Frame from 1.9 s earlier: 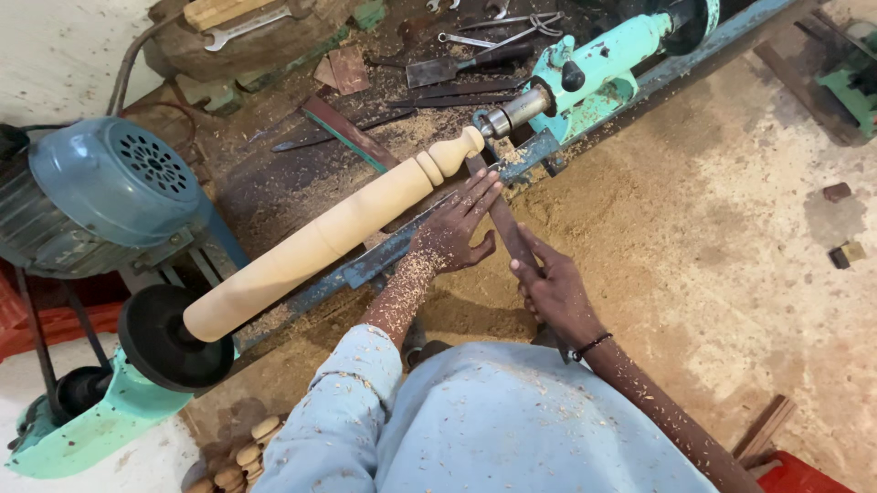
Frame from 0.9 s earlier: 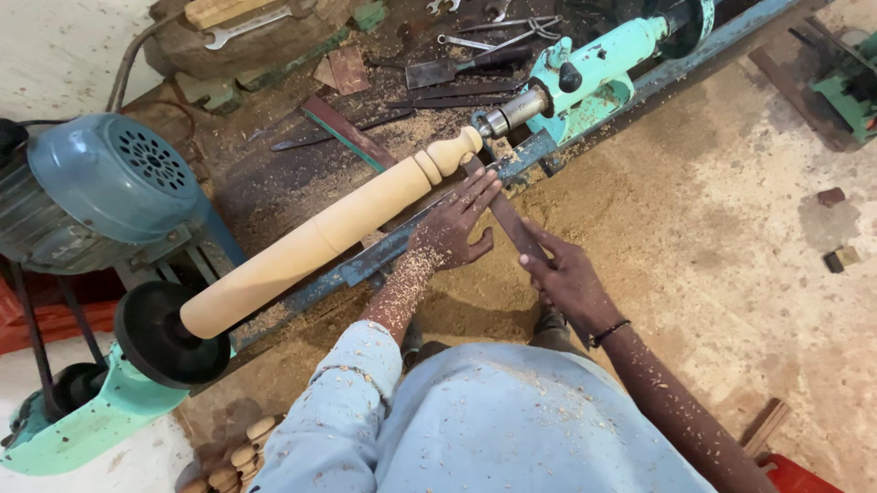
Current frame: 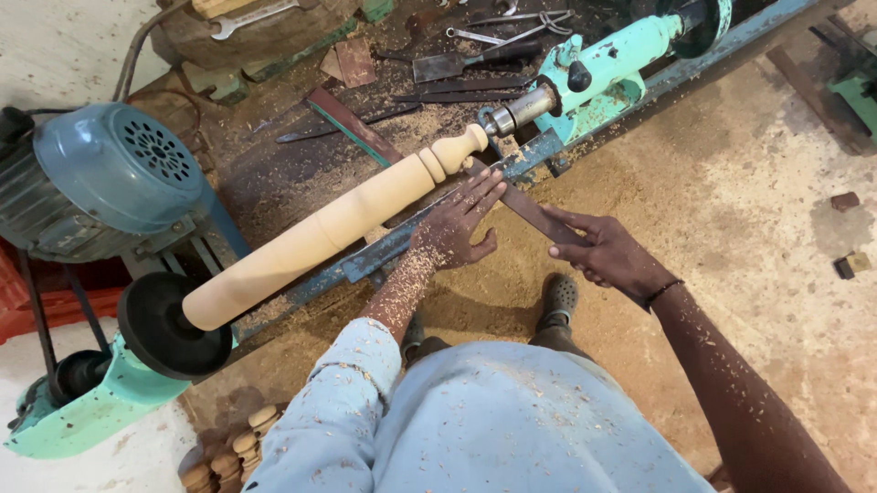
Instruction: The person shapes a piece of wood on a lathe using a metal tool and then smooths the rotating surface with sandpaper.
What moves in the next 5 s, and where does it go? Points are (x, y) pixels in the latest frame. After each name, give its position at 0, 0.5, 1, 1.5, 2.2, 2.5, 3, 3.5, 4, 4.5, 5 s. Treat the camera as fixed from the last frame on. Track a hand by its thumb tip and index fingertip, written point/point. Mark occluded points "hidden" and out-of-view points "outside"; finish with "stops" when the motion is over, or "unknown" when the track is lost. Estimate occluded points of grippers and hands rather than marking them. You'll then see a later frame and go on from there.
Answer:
flat metal turning chisel: (552, 229) (553, 220) (556, 205) (559, 192) (557, 192) (551, 206) (539, 230) (548, 219) (556, 205) (556, 193) (552, 204)
right hand: (551, 255)/(542, 208) (556, 251)/(544, 204) (568, 238)/(547, 193) (577, 226)/(553, 182) (572, 226)/(552, 182) (567, 240)/(550, 197) (547, 264)/(540, 215) (556, 254)/(545, 206) (571, 239)/(550, 194) (578, 227)/(553, 184) (574, 241)/(554, 194)

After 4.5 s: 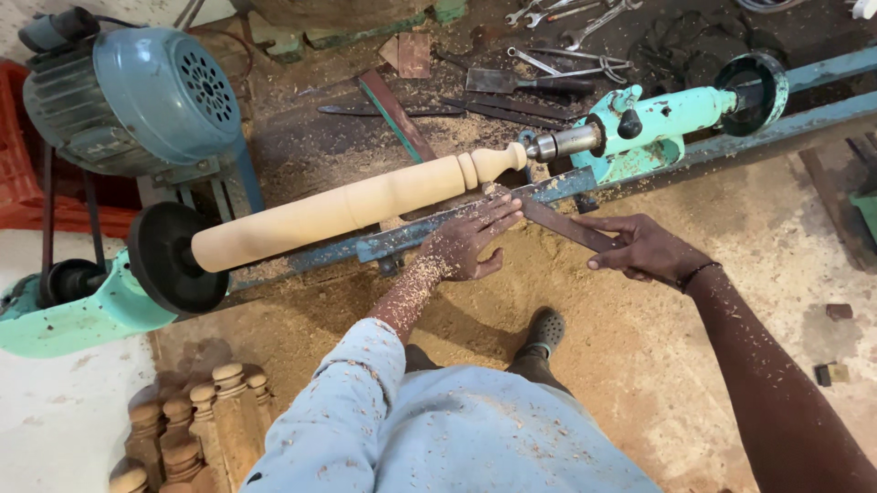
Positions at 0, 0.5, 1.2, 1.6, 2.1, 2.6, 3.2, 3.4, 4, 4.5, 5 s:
flat metal turning chisel: (577, 231) (571, 241) (541, 272) (538, 268) stops
left hand: (499, 253)/(519, 212) (496, 257)/(520, 216) (493, 257)/(523, 209) (502, 243)/(526, 196) stops
right hand: (591, 270)/(575, 222) (583, 282)/(574, 232) (543, 299)/(547, 258) (535, 291)/(544, 253) (531, 287)/(541, 250) stops

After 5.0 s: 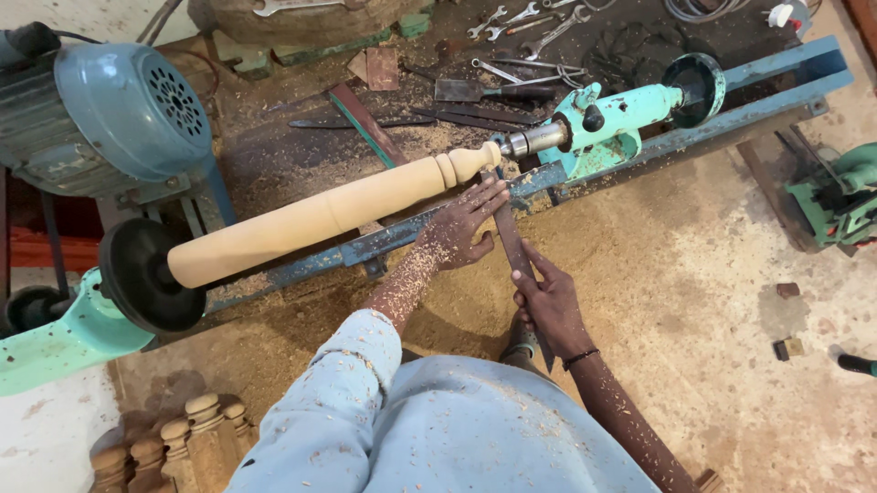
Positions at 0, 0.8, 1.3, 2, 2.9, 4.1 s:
right hand: (513, 276)/(523, 243) (512, 275)/(522, 242) (512, 275)/(521, 241) (510, 275)/(520, 241) (511, 274)/(520, 240) (531, 270)/(532, 237)

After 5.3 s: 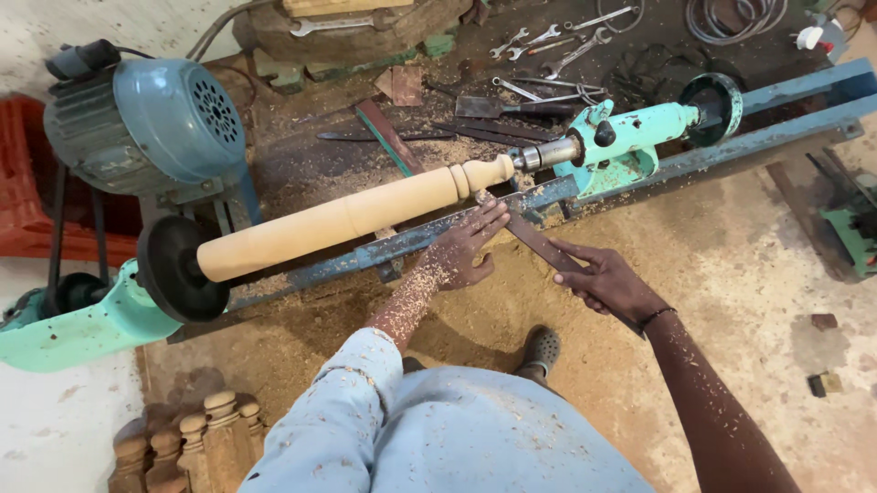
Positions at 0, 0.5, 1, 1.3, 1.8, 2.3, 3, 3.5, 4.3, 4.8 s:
flat metal turning chisel: (554, 256) (548, 262) (540, 274) (563, 283) (623, 244) (586, 127) (481, 152) (489, 176) (499, 179) (499, 179)
maroon and green sandpaper strip: (389, 138) (389, 138) (389, 138) (389, 138) (389, 138) (389, 138) (389, 138) (389, 138) (397, 187) (446, 91)
left hand: (487, 259)/(507, 213) (484, 260)/(507, 217) (491, 262)/(512, 216) (488, 208)/(484, 161) (482, 199)/(466, 165) (497, 211)/(470, 210) (506, 184)/(486, 214) (510, 199)/(495, 228) (438, 218)/(422, 226) (483, 143)/(475, 139)
right hand: (557, 282)/(552, 243) (552, 291)/(548, 251) (538, 304)/(545, 261) (563, 321)/(570, 289) (626, 286)/(632, 275) (590, 160)/(597, 161) (498, 152)/(491, 156) (496, 179)/(491, 178) (561, 159)/(557, 161) (494, 115)/(490, 133)

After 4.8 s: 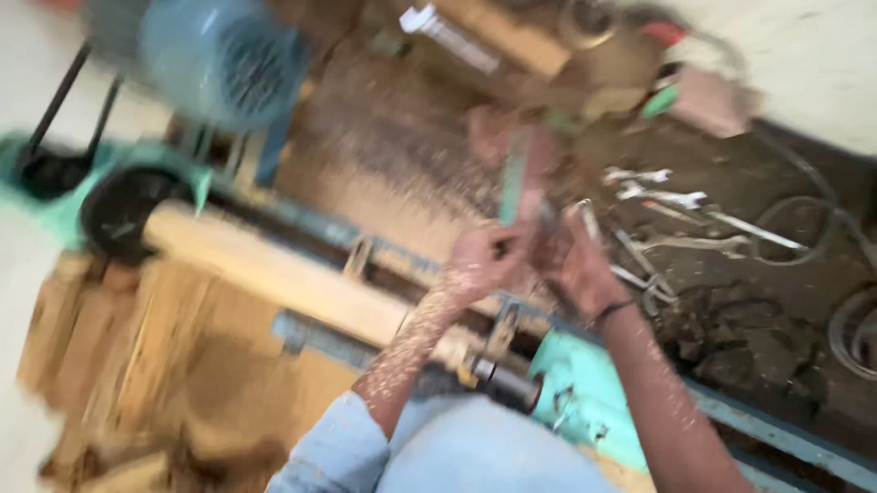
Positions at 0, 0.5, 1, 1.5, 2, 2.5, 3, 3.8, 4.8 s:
maroon and green sandpaper strip: (523, 188) (472, 314) (441, 383) (450, 394) (458, 392) (461, 388) (498, 372) (487, 363) (451, 377)
left hand: (521, 254)/(522, 237) (477, 383)/(487, 367) (440, 408)/(466, 414) (452, 402)/(476, 413) (455, 397)/(478, 410) (463, 394)/(481, 407) (337, 409)/(382, 407) (432, 384)/(448, 393) (439, 377)/(465, 385)
right hand: (570, 225)/(556, 226) (482, 282)/(468, 282) (444, 285)/(444, 294) (444, 300)/(449, 305) (446, 300)/(449, 301) (444, 305)/(451, 305) (451, 297)/(447, 297) (446, 292)/(449, 292) (434, 286)/(444, 283)

